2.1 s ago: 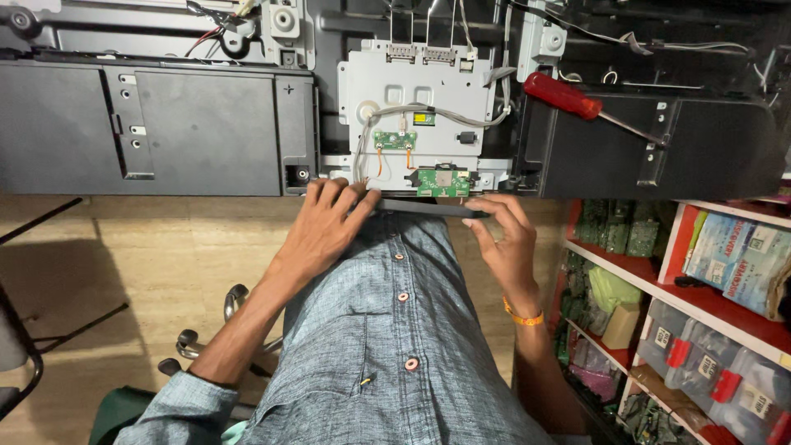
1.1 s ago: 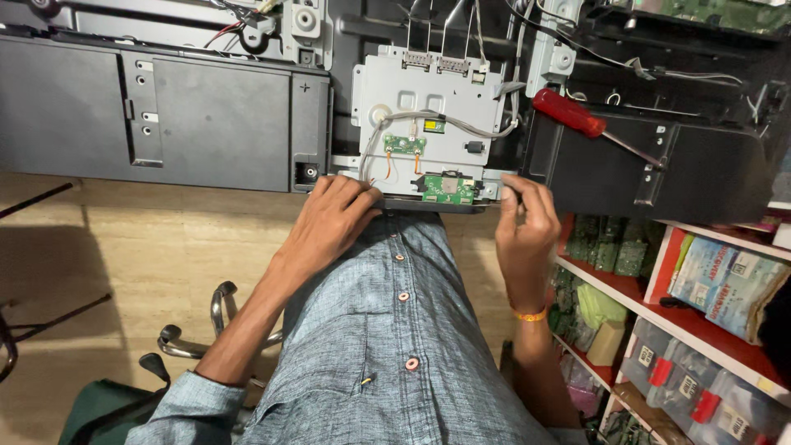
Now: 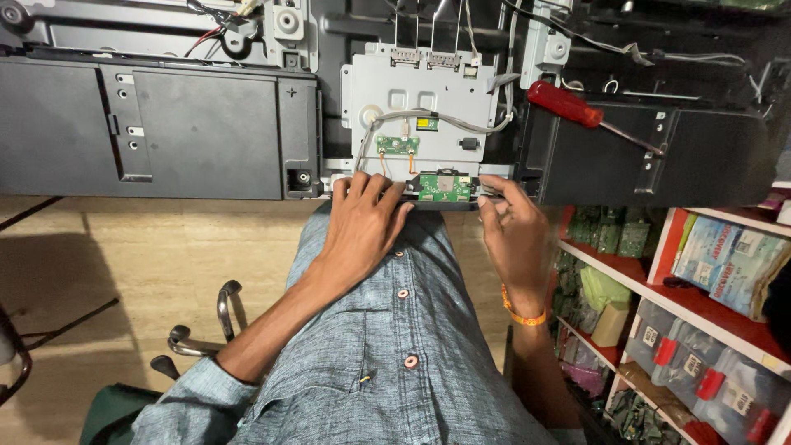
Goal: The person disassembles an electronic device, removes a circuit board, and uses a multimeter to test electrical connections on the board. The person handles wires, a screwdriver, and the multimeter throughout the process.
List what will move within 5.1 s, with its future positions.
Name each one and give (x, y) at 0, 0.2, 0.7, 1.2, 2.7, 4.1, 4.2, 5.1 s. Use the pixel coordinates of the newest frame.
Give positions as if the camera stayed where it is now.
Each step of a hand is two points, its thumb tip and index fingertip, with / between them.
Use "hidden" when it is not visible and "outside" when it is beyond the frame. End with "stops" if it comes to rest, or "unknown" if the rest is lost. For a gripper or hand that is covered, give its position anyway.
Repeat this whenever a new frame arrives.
small green circuit board: (445, 187) (445, 187) (445, 187) (445, 185) (453, 187) (448, 172) (454, 176) (456, 174)
left hand: (409, 208)/(402, 185) (416, 213)/(406, 179) (408, 198)/(403, 179) (433, 201)/(427, 171) (422, 184)/(429, 171) (415, 174)/(416, 161) (416, 173)/(421, 159) (426, 171)/(422, 153)
right hand: (485, 203)/(487, 183) (477, 200)/(481, 174) (484, 211)/(484, 173) (452, 189)/(447, 165) (490, 173)/(478, 162) (482, 193)/(482, 172) (488, 184)/(488, 162) (483, 176)/(478, 154)

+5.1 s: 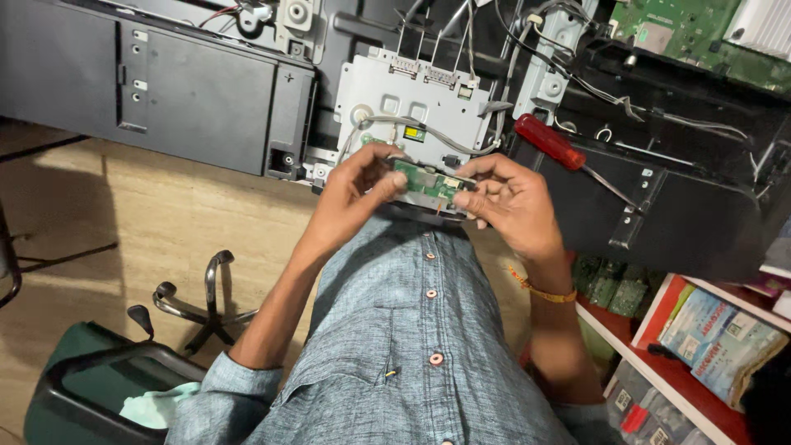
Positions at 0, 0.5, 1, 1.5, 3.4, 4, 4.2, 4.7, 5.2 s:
small green circuit board: (431, 187) outside outside hidden hidden hidden hidden hidden hidden
long dark plastic strip: (405, 214) (405, 214) (405, 214) (405, 214) (405, 214) (397, 208) (398, 208) (416, 186) (414, 160)
left hand: (402, 178)/(404, 160) outside outside (56, 320)/(106, 292) outside/(272, 437) (362, 233)/(387, 209) (364, 220)/(402, 210) (375, 202)/(382, 177) (387, 160)/(387, 147)
right hand: (460, 195)/(461, 173) (504, 174)/(505, 169) (506, 183)/(510, 178) (517, 176)/(520, 166) (456, 220)/(462, 210) (457, 230)/(444, 226) (461, 230)/(448, 226) (490, 234)/(463, 223) (459, 209)/(458, 204)

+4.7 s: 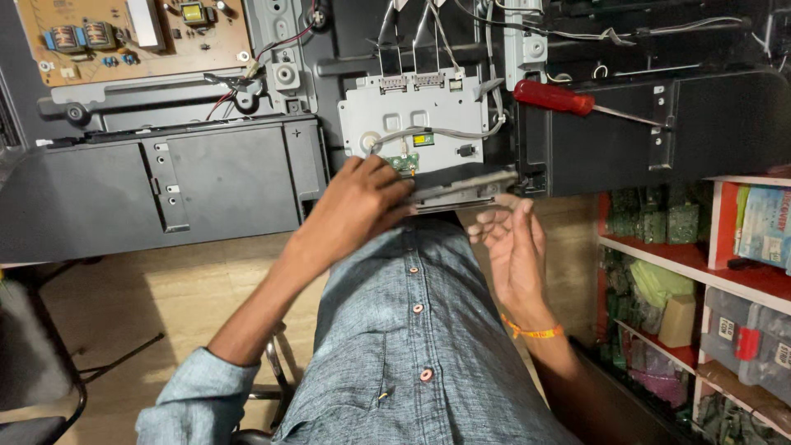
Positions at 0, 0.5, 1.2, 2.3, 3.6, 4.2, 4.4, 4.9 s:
long dark plastic strip: (442, 187) (432, 165) (428, 166) (427, 166) (428, 167) (427, 167) (428, 166) (433, 172)
left hand: (409, 216)/(407, 190) (407, 173)/(401, 162) (403, 171)/(399, 157) (406, 172)/(401, 153) (404, 171)/(398, 157) (405, 171)/(400, 152) (404, 172)/(400, 152) (406, 179)/(399, 165)
right hand: (528, 205)/(498, 206) (489, 195)/(485, 190) (475, 175)/(478, 163) (465, 164)/(474, 168) (469, 164)/(479, 158) (465, 161)/(470, 148) (465, 152)/(472, 151) (491, 164)/(495, 147)

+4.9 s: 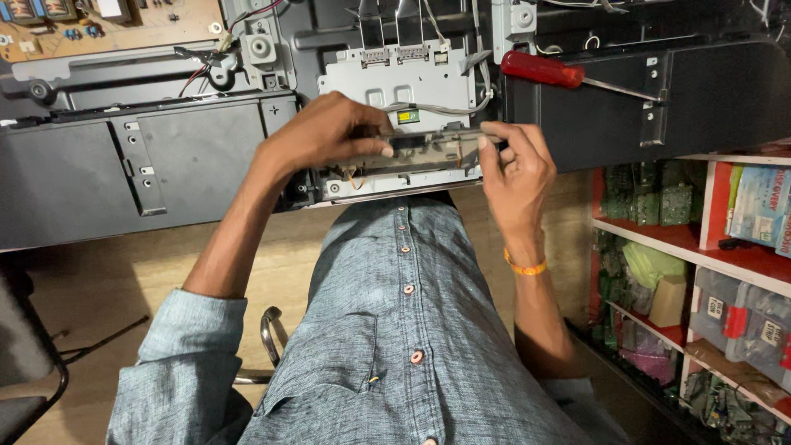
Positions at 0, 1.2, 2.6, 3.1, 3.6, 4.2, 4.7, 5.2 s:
long dark plastic strip: (418, 150) (414, 201) (368, 202) stops
left hand: (391, 158)/(385, 144) (386, 220)/(412, 182) (440, 207)/(458, 176) (447, 212)/(457, 173) (436, 206)/(453, 176) (440, 204)/(454, 180) (437, 203)/(453, 177) (381, 211)/(374, 175)
right hand: (478, 142)/(482, 123) (475, 185)/(477, 165) (476, 175)/(473, 166) (473, 166)/(467, 162) (468, 172)/(461, 159) (468, 170)/(463, 155) (465, 172)/(462, 162) (480, 160)/(478, 155)

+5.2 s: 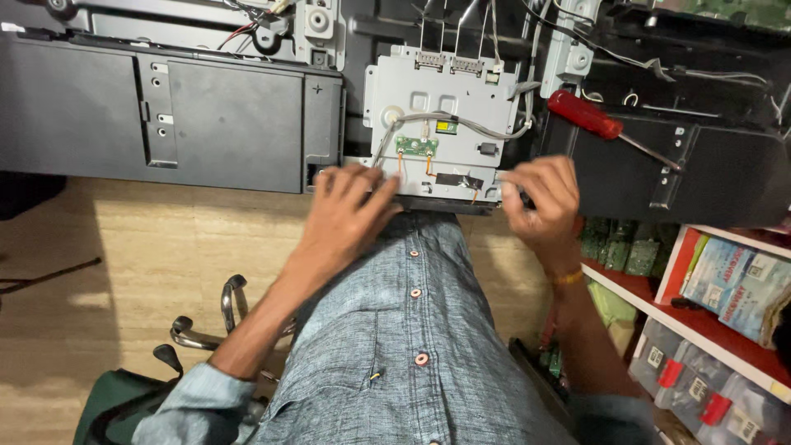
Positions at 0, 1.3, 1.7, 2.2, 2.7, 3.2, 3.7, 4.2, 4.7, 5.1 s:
grey metal cover plate: (439, 126) (439, 126) (439, 126) (440, 130) (445, 130) (443, 132) (455, 136) (473, 131) (587, 122) (611, 123)
long dark plastic strip: (420, 205) (420, 205) (420, 205) (427, 213) (432, 213) (428, 217) (456, 230) (455, 231) (485, 220) (509, 212)
left hand: (395, 212)/(398, 176) (352, 189)/(349, 176) (358, 189)/(351, 175) (363, 188)/(351, 180) (368, 186)/(356, 177) (370, 186)/(360, 182) (416, 212)/(404, 207) (443, 200)/(427, 208) (634, 243)/(616, 199) (687, 264)/(688, 197)
right hand: (502, 185)/(501, 180) (503, 204)/(504, 176) (502, 206)/(504, 184) (508, 207)/(508, 186) (518, 207)/(514, 188) (507, 213)/(509, 190) (501, 214)/(503, 190) (442, 240)/(497, 203) (516, 230)/(532, 209) (548, 233)/(544, 213)

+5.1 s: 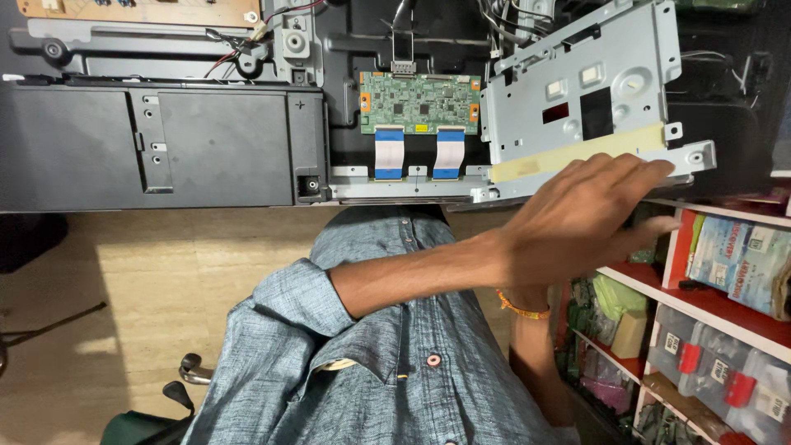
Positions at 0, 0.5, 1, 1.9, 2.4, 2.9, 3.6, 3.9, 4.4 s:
grey metal cover plate: (578, 105) (578, 90) (583, 90) (568, 139) (561, 137) (554, 128) (569, 110) stops
long dark plastic strip: (497, 204) (647, 170) (665, 172) (513, 218) (502, 221) (494, 214) (552, 186) (552, 186) hidden
red-handled screwdriver: hidden hidden hidden (681, 138) (656, 127) (652, 126) (654, 119) (668, 81) hidden
left hand: (669, 229)/(661, 167) (614, 198)/(621, 160) (634, 193)/(647, 163) (607, 213)/(609, 202) (591, 212)/(590, 199) (605, 194)/(611, 182) (567, 138)/(537, 133) (405, 128)/(383, 127) outside
right hand: (540, 223)/(534, 205) (582, 200)/(579, 181) (601, 157)/(596, 143) (663, 149)/(678, 145) (644, 138)/(660, 125) (637, 134)/(653, 120) (653, 104)/(655, 98) (581, 116)/(578, 99) (386, 160)/(380, 147)

